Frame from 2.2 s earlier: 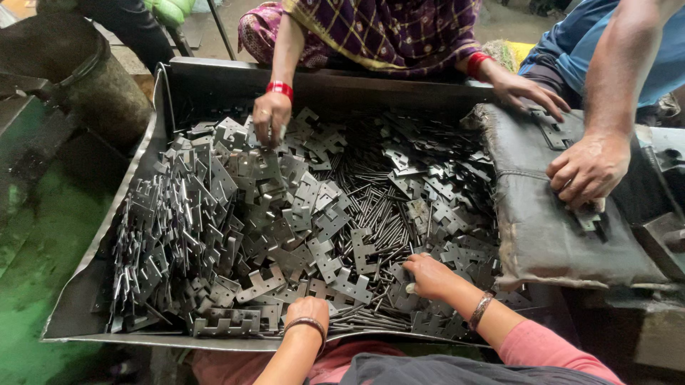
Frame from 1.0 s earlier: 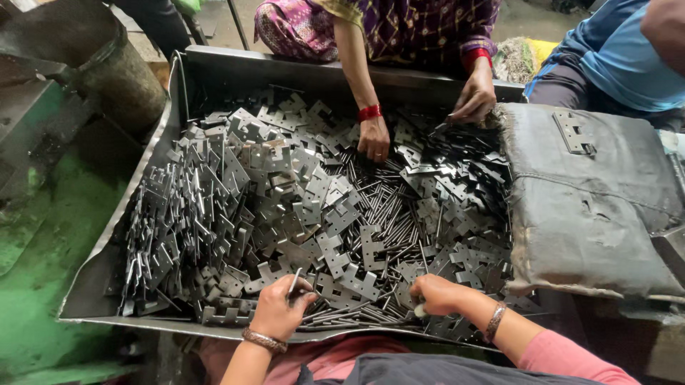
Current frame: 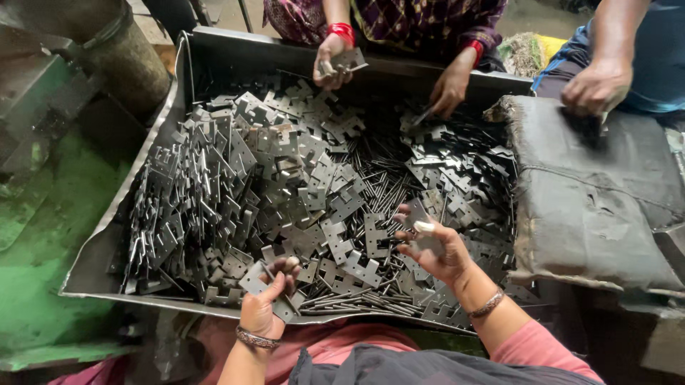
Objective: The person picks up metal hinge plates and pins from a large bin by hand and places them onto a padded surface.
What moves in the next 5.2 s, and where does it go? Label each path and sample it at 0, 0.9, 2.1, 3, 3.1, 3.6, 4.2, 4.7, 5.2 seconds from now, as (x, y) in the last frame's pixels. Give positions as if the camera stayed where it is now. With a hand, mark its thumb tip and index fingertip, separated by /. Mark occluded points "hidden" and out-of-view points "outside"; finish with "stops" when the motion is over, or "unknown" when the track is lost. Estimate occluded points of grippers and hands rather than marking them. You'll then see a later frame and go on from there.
steel hinge plate: (268, 292) (408, 219) (548, 195) (548, 195) hidden hidden hidden hidden hidden
steel hinge plate: (422, 228) (415, 224) (570, 199) hidden hidden hidden hidden hidden hidden
steel hinge plate: hidden hidden (276, 236) (288, 272) (288, 268) (249, 278) (292, 293) (291, 273) (583, 197)
steel hinge plate: hidden hidden hidden (402, 259) (412, 242) (404, 239) (337, 266) (305, 273) (592, 202)
left hand: (280, 275)/(282, 263) (283, 253)/(265, 228) (299, 240)/(303, 229) (296, 291)/(292, 284) (297, 288)/(292, 278) (276, 277)/(270, 270) (313, 276)/(322, 262) (322, 269)/(332, 260) (299, 271)/(302, 245)
right hand: (424, 223)/(407, 208) (426, 228)/(408, 211) (387, 231)/(391, 205) (419, 266)/(410, 249) (418, 254)/(413, 244) (420, 250)/(411, 237) (348, 256)/(339, 262) (344, 294)/(319, 275) (571, 191)/(575, 168)

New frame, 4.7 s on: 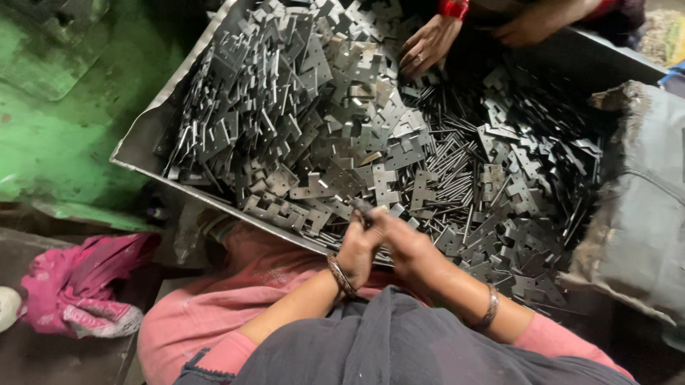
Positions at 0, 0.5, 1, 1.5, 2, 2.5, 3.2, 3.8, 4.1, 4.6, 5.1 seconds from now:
steel hinge plate: (361, 214) outside (679, 235) (679, 235) hidden hidden hidden hidden hidden hidden hidden
steel hinge plate: (366, 217) outside (684, 239) hidden hidden hidden hidden hidden hidden hidden hidden
steel hinge plate: hidden hidden (345, 194) (332, 193) (358, 218) (361, 221) (375, 214) (683, 211) (673, 223) outside outside
steel hinge plate: hidden hidden hidden hidden (424, 233) (405, 237) (384, 214) outside outside outside outside
tarnished hinge plate: hidden hidden hidden hidden hidden hidden hidden hidden (346, 190) (312, 197) (359, 224)
tarnished hinge plate: hidden hidden hidden hidden hidden hidden hidden hidden hidden (491, 179) (474, 207)
left hand: (381, 217)/(387, 210) (344, 208)/(355, 184) (351, 198)/(355, 189) (337, 177)/(350, 164) (351, 221)/(350, 218) (350, 231)/(352, 224) (355, 201)/(382, 199) (332, 220)/(323, 197) (352, 210)/(345, 190) (309, 189)/(318, 166) (359, 230)/(357, 227)
right hand: (389, 247)/(371, 221) (679, 225)/outside (433, 197)/(446, 179) (412, 231)/(405, 208) (442, 242)/(428, 225) (425, 242)/(410, 229) (397, 243)/(384, 216) (679, 223)/outside (622, 213)/(633, 194) (474, 186)/(497, 158) (483, 214)/(481, 204)

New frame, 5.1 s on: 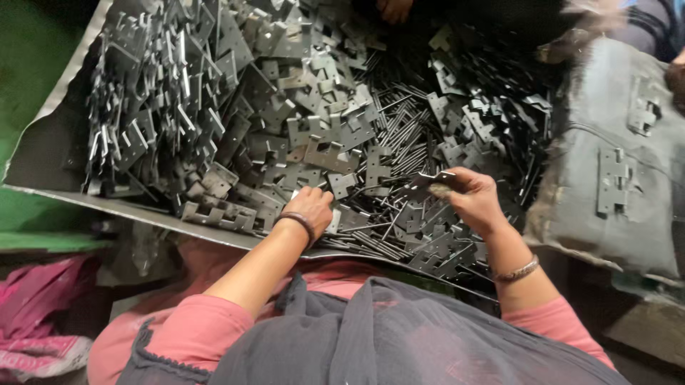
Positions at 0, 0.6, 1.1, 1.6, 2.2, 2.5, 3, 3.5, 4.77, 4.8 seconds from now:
tarnished hinge plate: (319, 214) (294, 207) (332, 205) (347, 202) (647, 202) (635, 217) (643, 208) (652, 199) (635, 193) (635, 193)
tarnished hinge plate: (430, 184) (411, 191) (366, 205) (366, 200) outside outside (683, 205) (677, 204) hidden hidden
steel hinge plate: hidden hidden hidden hidden (332, 171) (326, 171) (285, 166) (313, 207) (305, 210) (306, 208)
left hand: (320, 220)/(318, 217) (303, 189)/(308, 178) (299, 188)/(356, 187) (316, 183)/(367, 183) (333, 185)/(318, 150) (336, 185)/(322, 163) (267, 149)/(277, 151) (318, 211)/(321, 207) (312, 214)/(312, 205) (312, 214)/(312, 205)
right hand: (439, 191)/(436, 181) (414, 193)/(414, 191) (342, 248)/(325, 219) (353, 243)/(357, 201) (650, 216)/(659, 188) (642, 233)/(647, 203) outside (636, 223)/(657, 202) (675, 198)/outside (664, 196)/outside

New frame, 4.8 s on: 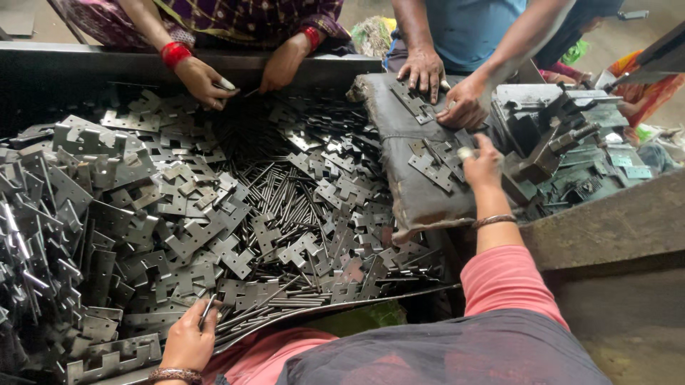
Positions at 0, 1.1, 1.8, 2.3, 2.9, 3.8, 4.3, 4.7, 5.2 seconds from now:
tarnished hinge plate: (452, 158) (453, 158) (438, 164) stops
steel hinge plate: (205, 308) (209, 311) (203, 314) (216, 301) (180, 299) (271, 247) (489, 135) (457, 154) hidden
steel hinge plate: hidden hidden hidden (281, 253) (269, 244) (278, 248) (493, 137) (461, 154) hidden
steel hinge plate: hidden hidden hidden hidden hidden hidden (146, 291) (174, 307) (191, 291)
left hand: (215, 310)/(212, 302) (220, 311)/(218, 303) (220, 333)/(203, 326) (233, 305)/(222, 305) (208, 291)/(206, 284) (205, 274)/(181, 258) (151, 300)/(133, 274) (173, 303)/(171, 294) (205, 299)/(199, 263)
right hand: (470, 152)/(480, 136) (459, 161)/(460, 149) (337, 244)/(328, 227) (301, 264)/(275, 243) (282, 249)/(272, 229) (304, 252)/(289, 232) (495, 156)/(495, 135) (314, 213)/(302, 192) (275, 271)/(271, 268)

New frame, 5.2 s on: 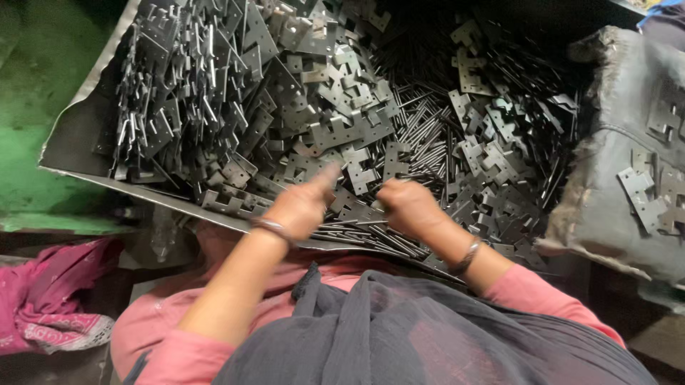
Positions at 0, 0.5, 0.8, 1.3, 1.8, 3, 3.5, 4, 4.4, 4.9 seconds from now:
steel hinge plate: (321, 187) (336, 221) (269, 196) (343, 210) (680, 173) (682, 195) (664, 186) (643, 182) hidden hidden
steel hinge plate: hidden (388, 215) (433, 178) (351, 210) outside outside (675, 192) (657, 186) hidden hidden
steel hinge plate: hidden hidden hidden hidden hidden hidden (311, 187) (262, 182) (305, 215) (316, 202)
steel hinge plate: hidden hidden hidden hidden hidden hidden hidden (352, 178) (351, 174) (365, 184)
left hand: (329, 200)/(337, 167) (323, 235)/(327, 229) (293, 186)/(300, 187) (330, 187)/(356, 188) (332, 196)/(329, 179) (308, 192)/(317, 178) (313, 188)/(311, 180) (289, 208)/(297, 160) (319, 225)/(319, 226) (321, 226)/(320, 226)
right hand: (388, 208)/(386, 204) (383, 216)/(388, 209) (449, 182)/(451, 162) (358, 227)/(344, 191) (664, 177)/outside (617, 198)/(640, 200) (636, 191)/(652, 191) (389, 183)/(390, 148) (351, 192)/(365, 166) (371, 188)/(360, 173)

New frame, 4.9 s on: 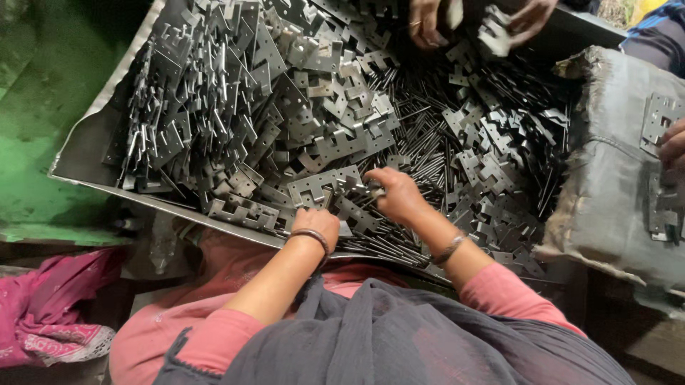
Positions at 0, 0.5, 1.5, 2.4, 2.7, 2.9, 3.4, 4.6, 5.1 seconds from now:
steel hinge plate: (324, 205) (269, 195) (630, 171) (650, 189) (650, 189) (650, 189) (650, 189) hidden hidden
steel hinge plate: (372, 188) (430, 182) (627, 178) hidden hidden hidden hidden hidden hidden
steel hinge plate: hidden hidden hidden (262, 174) (330, 198) (311, 215) (300, 199) (440, 197) (535, 171)
steel hinge plate: hidden hidden hidden hidden hidden (439, 207) (464, 170) (449, 216) (541, 177)
steel hinge plate: hidden hidden hidden (345, 174) (345, 174) (345, 174) (345, 174) (337, 189) (342, 215)
left hand: (328, 229)/(327, 229) (273, 172)/(280, 169) (322, 207)/(317, 181) (268, 173)/(266, 133) (328, 200)/(337, 194) (321, 216)/(318, 214) (315, 212)/(315, 204) (326, 205)/(311, 179) (330, 220)/(337, 202)
right hand: (378, 192)/(368, 177) (436, 153)/(428, 148) (610, 184)/(613, 164) (363, 230)/(358, 204) (402, 214)/(386, 188) (442, 214)/(426, 205) (468, 188)/(475, 154) (457, 212)/(445, 187) (544, 194)/(554, 162)

